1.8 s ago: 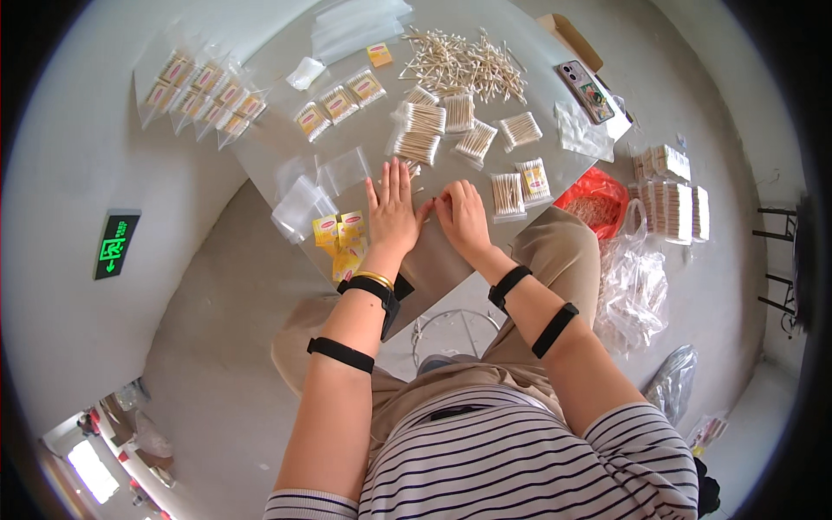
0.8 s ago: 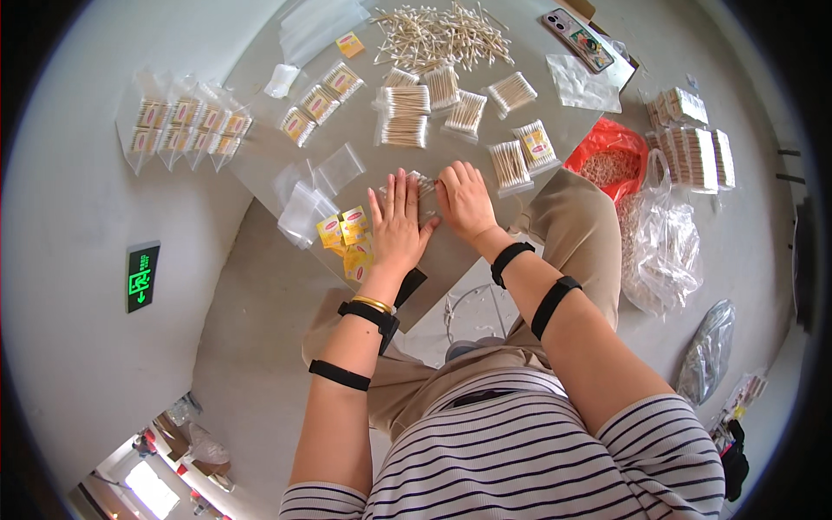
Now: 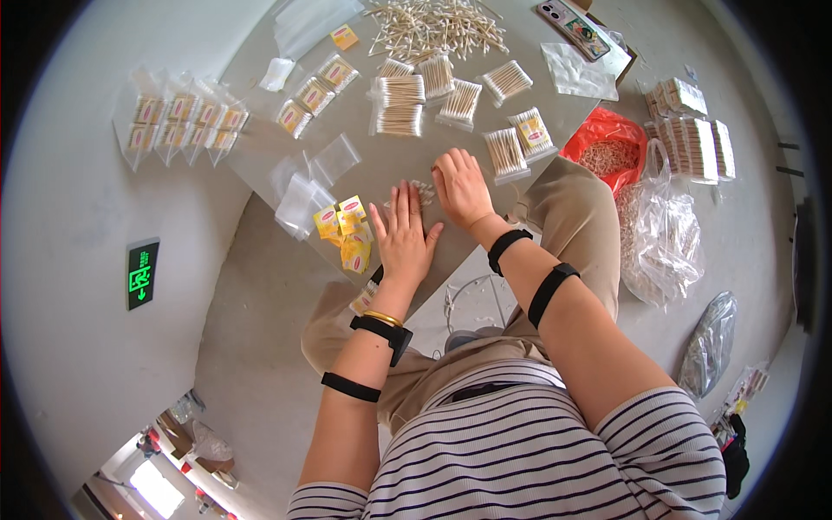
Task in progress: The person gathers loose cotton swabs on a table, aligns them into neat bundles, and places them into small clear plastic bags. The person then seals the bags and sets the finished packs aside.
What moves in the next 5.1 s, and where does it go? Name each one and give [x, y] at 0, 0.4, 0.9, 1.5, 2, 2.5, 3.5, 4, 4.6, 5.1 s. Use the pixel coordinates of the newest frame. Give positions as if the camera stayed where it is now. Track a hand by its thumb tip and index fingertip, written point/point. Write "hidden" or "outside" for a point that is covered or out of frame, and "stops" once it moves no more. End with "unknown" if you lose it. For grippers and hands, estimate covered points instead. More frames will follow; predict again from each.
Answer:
bunch of loose cotton swabs: [420, 194] [409, 205] [409, 206] [410, 204] [410, 204] [409, 205] hidden hidden hidden [404, 222]
left hand: [441, 224]/[410, 187] [425, 229]/[379, 199] [430, 224]/[381, 200] [397, 228]/[381, 210] [390, 234]/[388, 214] [394, 238]/[392, 217] [393, 243]/[393, 221] unknown
right hand: [436, 172]/[439, 170] [430, 200]/[420, 171] [416, 231]/[409, 183] [413, 234]/[407, 183] unknown

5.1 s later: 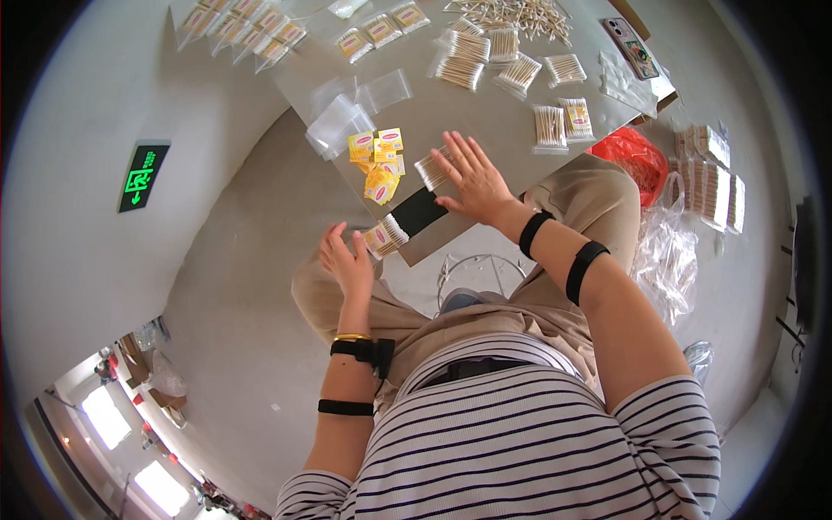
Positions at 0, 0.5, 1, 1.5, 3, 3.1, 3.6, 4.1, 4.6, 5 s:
bunch of loose cotton swabs: [434, 169] [408, 219] [406, 220] [404, 222] [400, 229] [400, 229] [407, 218] [410, 216] hidden hidden
left hand: [358, 234]/[342, 224] [359, 219]/[377, 227] [356, 222]/[379, 225] [347, 230]/[373, 231] [359, 244]/[373, 244] [358, 247]/[373, 246] [390, 222]/[394, 220] [392, 217]/[400, 213] stops
right hand: [437, 194]/[437, 143] [417, 245]/[409, 195] unknown

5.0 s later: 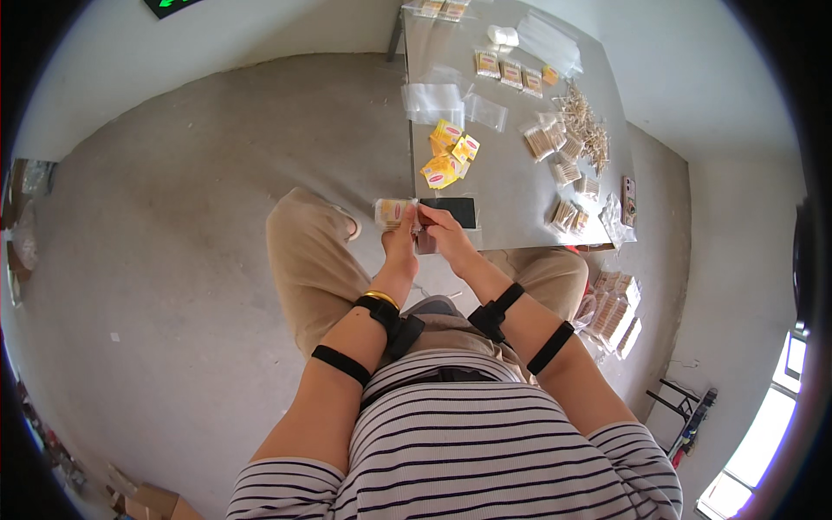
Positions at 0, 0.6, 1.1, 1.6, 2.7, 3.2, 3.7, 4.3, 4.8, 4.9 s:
clear bag with yellow label: [395, 212] [393, 213] [349, 202] [386, 190] [442, 240] [466, 262] [552, 296] [564, 274] [533, 233] [531, 231]
left hand: [409, 205]/[407, 208] [407, 202]/[401, 206] [361, 194]/[354, 190] [401, 185]/[394, 165] [458, 217]/[449, 191] [470, 242]/[462, 201] [531, 292]/[531, 218] [544, 272]/[545, 253] [519, 217]/[514, 215] [520, 219]/[515, 215]
right hand: [427, 228]/[417, 207] [422, 217]/[415, 209] [374, 203]/[375, 202] [425, 198]/[429, 195] [480, 256]/[486, 243] [507, 269]/[501, 263] [564, 275]/[571, 270] [562, 266]/[563, 256] [529, 218]/[531, 218] [529, 215]/[529, 214]

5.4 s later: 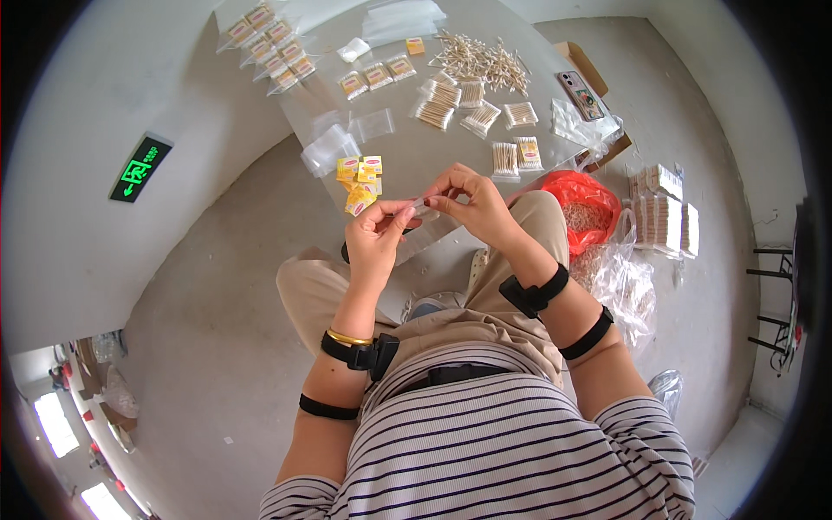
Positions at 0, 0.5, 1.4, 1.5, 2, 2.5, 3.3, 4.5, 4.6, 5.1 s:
left hand: [408, 207]/[411, 205] [399, 205]/[394, 211] [413, 217]/[401, 224] [414, 218]/[402, 225] [411, 211]/[401, 217] [411, 208]/[403, 216] [417, 212]/[415, 216] [414, 213]/[410, 220] [415, 213]/[411, 217] [408, 208]/[407, 212]
right hand: [427, 203]/[427, 197] [433, 191]/[438, 195] [427, 217]/[431, 215] [429, 218]/[432, 217] [426, 214]/[430, 213] [430, 209]/[432, 209] [432, 211]/[435, 211] [421, 215]/[427, 215] [422, 216]/[427, 215] [426, 202]/[421, 208]

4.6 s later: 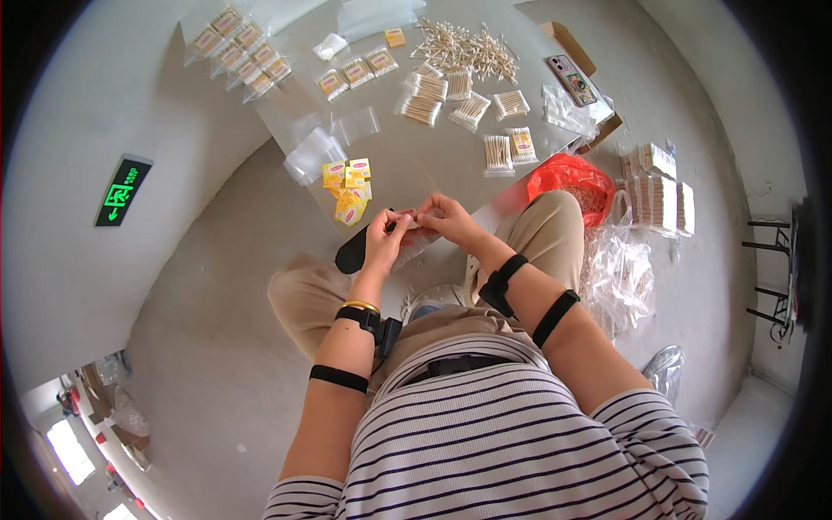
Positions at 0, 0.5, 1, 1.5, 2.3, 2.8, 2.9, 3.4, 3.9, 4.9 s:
clear bag with yellow label: [412, 227] [413, 225] [392, 260] [429, 318] [432, 369] [381, 334] [358, 309] [345, 272] [381, 225] [324, 89]
left hand: [408, 214]/[404, 219] [400, 209]/[399, 213] [387, 231]/[402, 220] [451, 302]/[452, 270] [454, 329]/[462, 322] [399, 302]/[382, 263] [357, 275]/[353, 236] [322, 237]/[328, 207] [366, 227]/[355, 208] [322, 91]/[313, 96]
right hand: [415, 217]/[420, 215] [418, 202]/[413, 207] [426, 260]/[414, 256] [433, 281]/[411, 260] [418, 310]/[394, 289] [409, 314]/[392, 294] [403, 292]/[395, 278] [390, 261]/[387, 259] [400, 212]/[398, 223] [423, 178]/[424, 151]

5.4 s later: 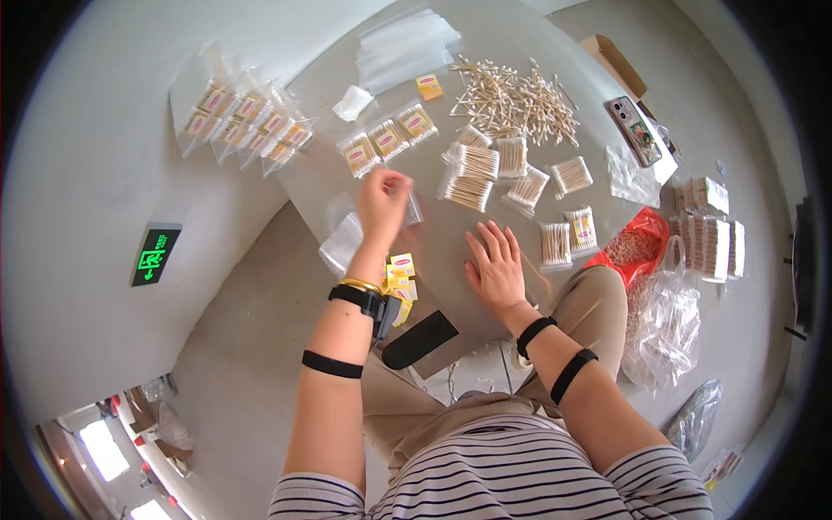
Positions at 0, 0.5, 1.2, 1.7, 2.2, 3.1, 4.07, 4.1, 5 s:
clear pack of cotton swabs: [467, 191] [474, 213] [427, 287] [540, 318] [475, 361] [354, 421] [380, 414] [381, 415] [394, 395]
yellow label card: hidden hidden hidden [399, 279] [385, 305] [352, 370] [383, 370] [385, 370] [402, 350]
left hand: [412, 186]/[394, 173] [454, 228]/[457, 208] [424, 261]/[418, 248] [445, 261]/[442, 247] [438, 314]/[442, 307] [352, 404]/[340, 410] [335, 398]/[354, 390] [335, 397]/[354, 391] [354, 360]/[371, 351]
right hand: [471, 264]/[470, 234] [466, 260]/[466, 233] [446, 277]/[440, 279] [514, 287]/[512, 283] [446, 325]/[448, 321] [369, 355]/[371, 355] [416, 333]/[415, 331] [418, 334]/[415, 331] [420, 331]/[409, 321]

